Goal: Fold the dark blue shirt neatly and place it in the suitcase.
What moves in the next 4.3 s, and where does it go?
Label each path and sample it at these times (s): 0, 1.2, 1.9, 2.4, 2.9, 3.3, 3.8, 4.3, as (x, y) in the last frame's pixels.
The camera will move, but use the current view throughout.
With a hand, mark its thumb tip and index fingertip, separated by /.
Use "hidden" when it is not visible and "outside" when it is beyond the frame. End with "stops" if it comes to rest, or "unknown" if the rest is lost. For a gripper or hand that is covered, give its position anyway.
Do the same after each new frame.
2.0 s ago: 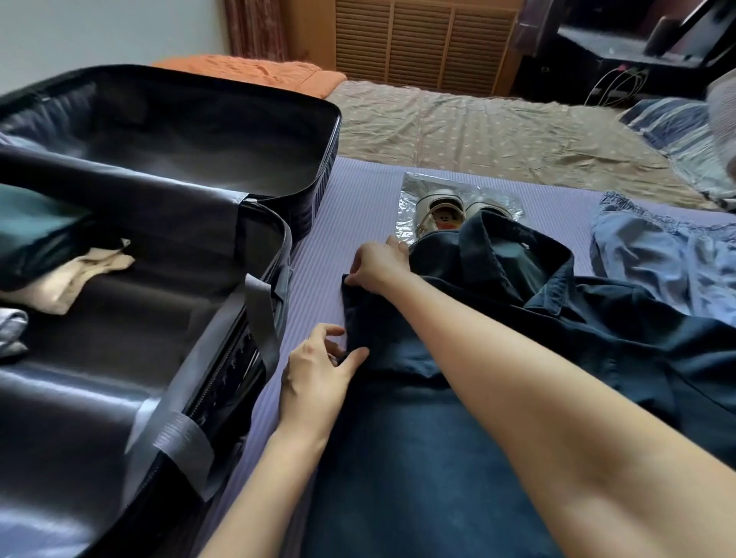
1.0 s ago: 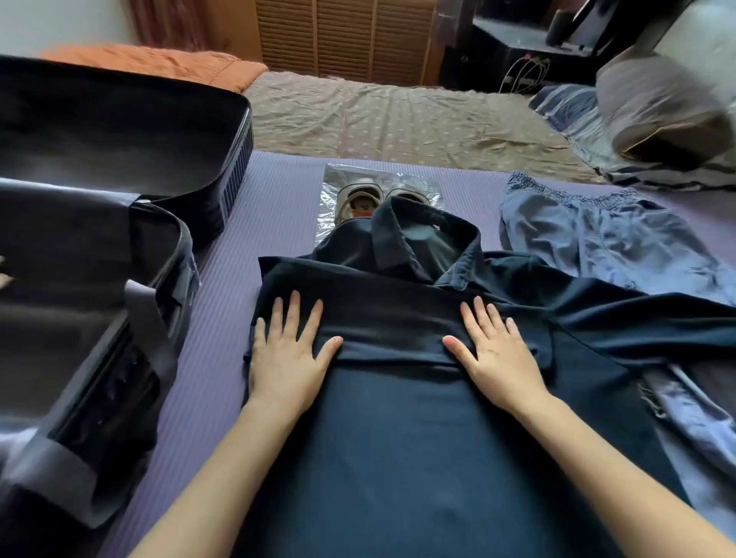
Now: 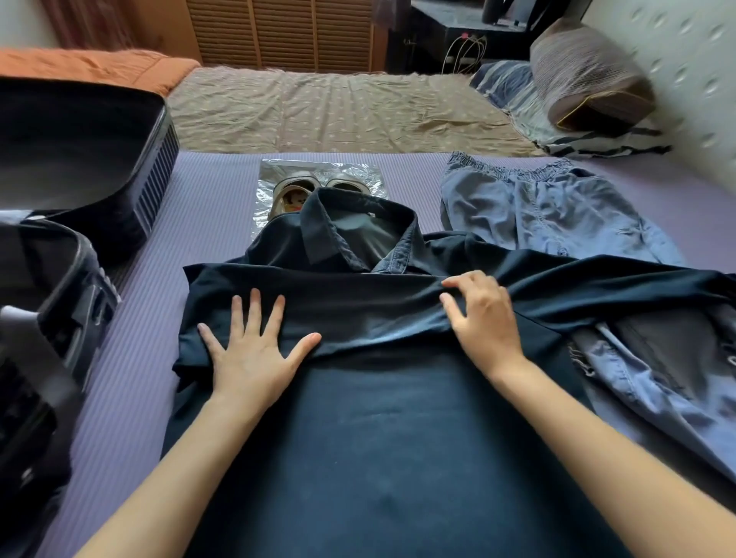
dark blue collared shirt: (379, 408) (380, 387) (415, 382) (421, 377) (401, 373) (427, 381) (418, 415) (380, 406)
left hand: (315, 331)/(276, 289) (511, 359)/(488, 316) (627, 320)/(626, 267) (669, 310)/(710, 277) (636, 313)/(628, 301) (567, 282)/(590, 304) (457, 303)/(455, 304) (271, 297)/(262, 293)
right hand: (441, 300)/(445, 287) (694, 317)/(702, 289) (685, 296)/(682, 290) (659, 369)/(635, 350) outside (661, 321)/(670, 315) (570, 348)/(551, 325) (464, 373)/(448, 348)

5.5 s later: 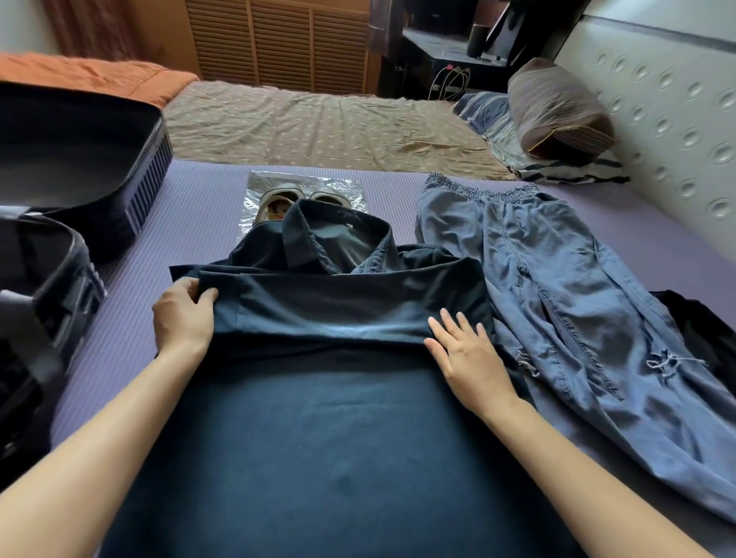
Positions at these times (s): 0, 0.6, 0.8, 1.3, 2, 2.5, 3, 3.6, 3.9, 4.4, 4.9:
dark blue collared shirt: (339, 397) (339, 394) (339, 394) (339, 398) (330, 405) (339, 390) (326, 398) (378, 385) (383, 380) (376, 382) (392, 394)
left hand: (211, 286)/(202, 283) (271, 329)/(260, 294) (270, 327)/(252, 289) (258, 331)/(238, 296) (166, 356)/(157, 359) (180, 351)/(169, 354) (209, 330)/(198, 334) (308, 338)/(305, 300) (320, 348)/(315, 307) (309, 345)/(303, 306) (239, 478)/(230, 465)
right hand: (428, 340)/(430, 314) (395, 325)/(420, 296) (391, 320)/(419, 286) (367, 328)/(389, 295) (266, 347)/(277, 327) (147, 300)/(200, 283) (243, 263)/(242, 274) (358, 278)/(359, 272) (279, 252)/(301, 232) (281, 221)/(299, 209) (281, 384)/(318, 367)

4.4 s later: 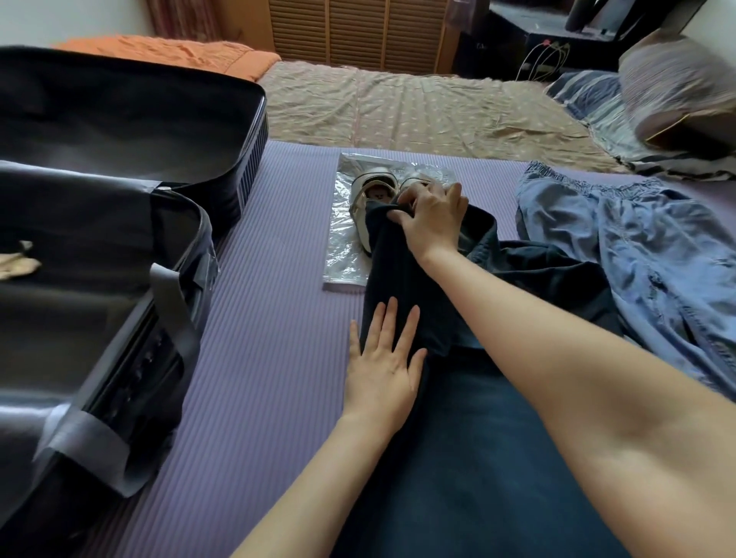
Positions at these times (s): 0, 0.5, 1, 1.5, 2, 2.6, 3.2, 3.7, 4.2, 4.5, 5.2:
dark blue collared shirt: (489, 391) (535, 414) (562, 503) (577, 496) (580, 528) (575, 524) (560, 478) (551, 449) (533, 425) (546, 439) (572, 525)
left hand: (425, 344)/(410, 300) (364, 479)/(358, 465) outside outside outside outside outside/(436, 476) (430, 453)/(408, 384) (444, 414)/(422, 357) (435, 433)/(415, 373) outside
right hand: (388, 207)/(405, 195) (403, 385)/(437, 369) (421, 469)/(436, 431) outside/(505, 495) outside/(535, 549) outside (454, 430)/(471, 401) (455, 354)/(485, 348) (467, 340)/(475, 322) (447, 385)/(443, 351) outside

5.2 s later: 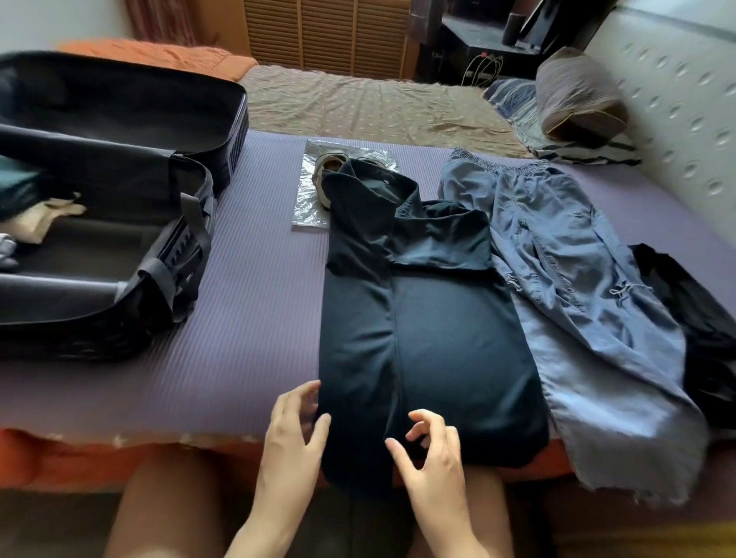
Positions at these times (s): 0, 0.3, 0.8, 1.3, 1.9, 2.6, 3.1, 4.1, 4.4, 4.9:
dark blue collared shirt: (420, 316) (423, 320) (424, 326) (424, 324) (423, 326) (425, 318) (420, 305) (412, 288) (385, 281) (393, 286)
left hand: (328, 415)/(326, 383) (331, 427)/(316, 397) (332, 437)/(312, 400) (343, 469)/(319, 408) (329, 472)/(339, 437) (361, 345)/(365, 342) (451, 247)/(449, 240) (437, 218)/(421, 206) (383, 224)/(368, 210) (387, 242)/(376, 225)
right hand: (383, 444)/(405, 417) (388, 435)/(403, 405) (401, 443)/(401, 420) (397, 448)/(398, 415) (386, 458)/(392, 425) (429, 359)/(431, 339) (503, 286)/(519, 293) (458, 290)/(459, 287) (405, 294)/(402, 282) (426, 320)/(427, 310)

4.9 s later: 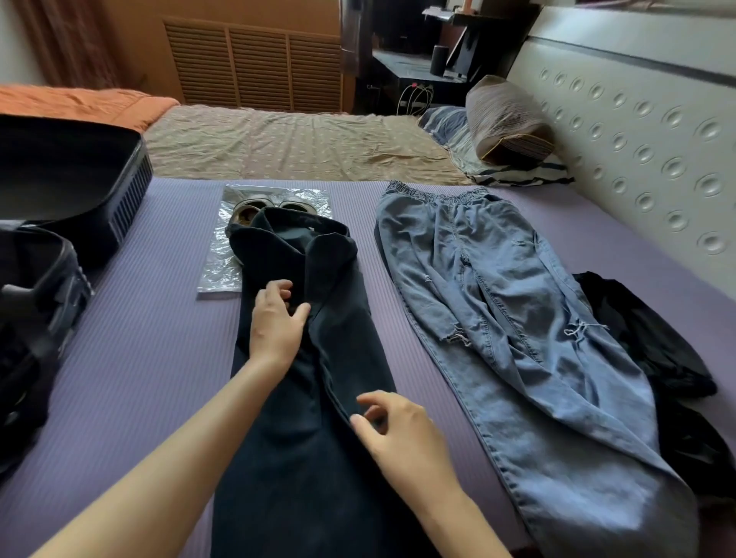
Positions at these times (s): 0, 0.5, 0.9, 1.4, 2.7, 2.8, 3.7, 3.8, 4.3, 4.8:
dark blue collared shirt: (313, 368) (311, 401) (308, 413) (309, 411) (308, 433) (309, 433) (301, 430) (303, 422) (306, 405) (302, 402)
left hand: (306, 307)/(292, 288) (316, 446)/(317, 425) (340, 526)/(311, 478) (318, 534)/(300, 493) outside outside (320, 538)/(286, 501) (326, 518)/(293, 481) (317, 473)/(287, 444) (307, 465)/(279, 436)
right hand: (352, 416)/(356, 396) (398, 534)/(405, 514) outside outside outside outside (344, 409)/(350, 404) (335, 380)/(343, 377) (331, 353)/(342, 344) (298, 354)/(301, 353)

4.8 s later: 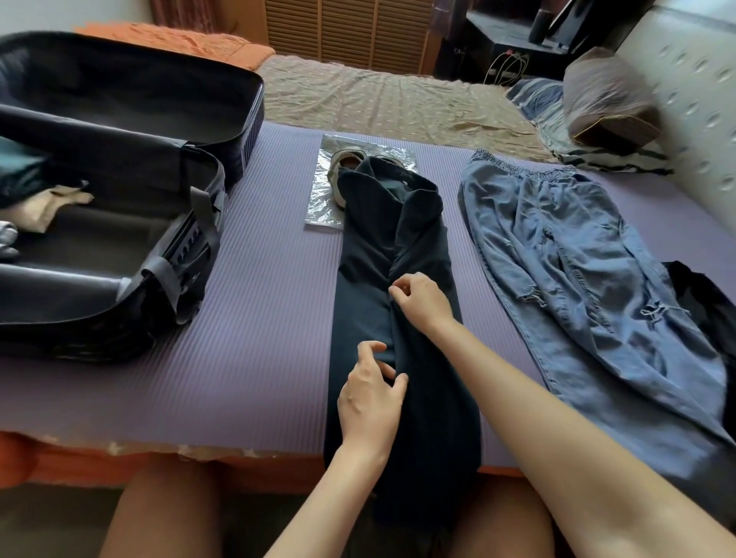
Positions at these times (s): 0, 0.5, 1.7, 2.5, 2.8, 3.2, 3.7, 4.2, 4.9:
dark blue collared shirt: (397, 322) (400, 319) (399, 309) (402, 334) (403, 340) (404, 354) (407, 361) (410, 311) (403, 290)
left hand: (404, 366)/(383, 340) (402, 339)/(397, 311) (378, 318)/(369, 282) (339, 465)/(310, 415) (351, 473)/(315, 419) (358, 498)/(309, 430) (359, 515)/(316, 441) (350, 379)/(361, 366) (359, 361)/(330, 327)
right hand: (393, 285)/(393, 286) (403, 281)/(401, 274) (431, 254)/(436, 234) (454, 462)/(496, 446) (448, 474)/(496, 460) (453, 507)/(482, 470) (460, 526)/(492, 477) (511, 390)/(495, 384) (461, 368)/(477, 352)

